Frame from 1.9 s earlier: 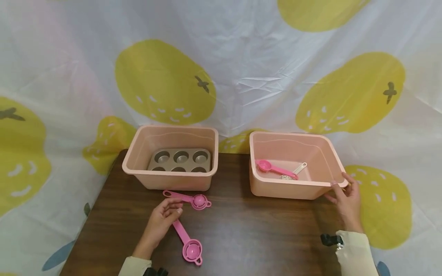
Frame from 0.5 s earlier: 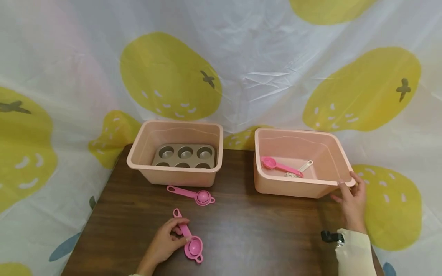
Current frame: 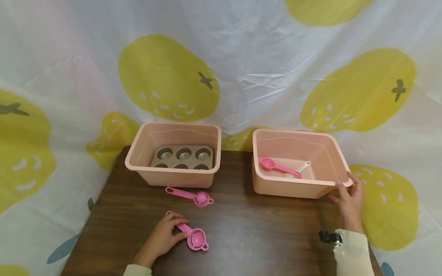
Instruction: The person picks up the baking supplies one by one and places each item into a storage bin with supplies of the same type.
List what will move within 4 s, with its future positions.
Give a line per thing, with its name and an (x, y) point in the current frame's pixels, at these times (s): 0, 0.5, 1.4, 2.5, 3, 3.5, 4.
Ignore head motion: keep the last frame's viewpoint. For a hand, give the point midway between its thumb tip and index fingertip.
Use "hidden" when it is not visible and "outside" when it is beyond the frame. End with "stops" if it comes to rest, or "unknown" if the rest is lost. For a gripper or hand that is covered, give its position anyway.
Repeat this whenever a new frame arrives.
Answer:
pink plastic egg separator: (189, 232) (188, 226) (190, 219) (206, 212) (218, 202) (230, 188) (243, 177)
left hand: (194, 223) (191, 221) (193, 213) (210, 202) (220, 193) (231, 180) (243, 169)

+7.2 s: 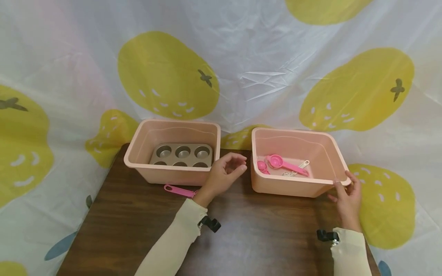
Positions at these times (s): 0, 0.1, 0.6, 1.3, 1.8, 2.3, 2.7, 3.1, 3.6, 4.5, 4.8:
pink plastic egg separator: (189, 193) (189, 193) (189, 193) (189, 193) (190, 193) (189, 203) (190, 208) (191, 212) (194, 211) (199, 216) (202, 214)
left hand: (247, 162) (243, 166) (225, 179) (205, 188) (204, 191) (203, 196) (204, 201) (206, 205) (207, 202) (209, 198) (212, 196)

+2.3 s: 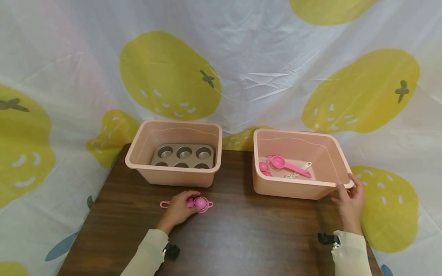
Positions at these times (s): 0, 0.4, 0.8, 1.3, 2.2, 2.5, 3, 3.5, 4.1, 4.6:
pink plastic egg separator: (190, 205) (192, 210) (192, 214) (195, 213) (201, 219) (204, 217) (207, 210) (212, 200) (224, 186) (235, 181)
left hand: (204, 198) (205, 202) (207, 206) (208, 204) (211, 199) (213, 198) (214, 191) (218, 181) (227, 167) (235, 163)

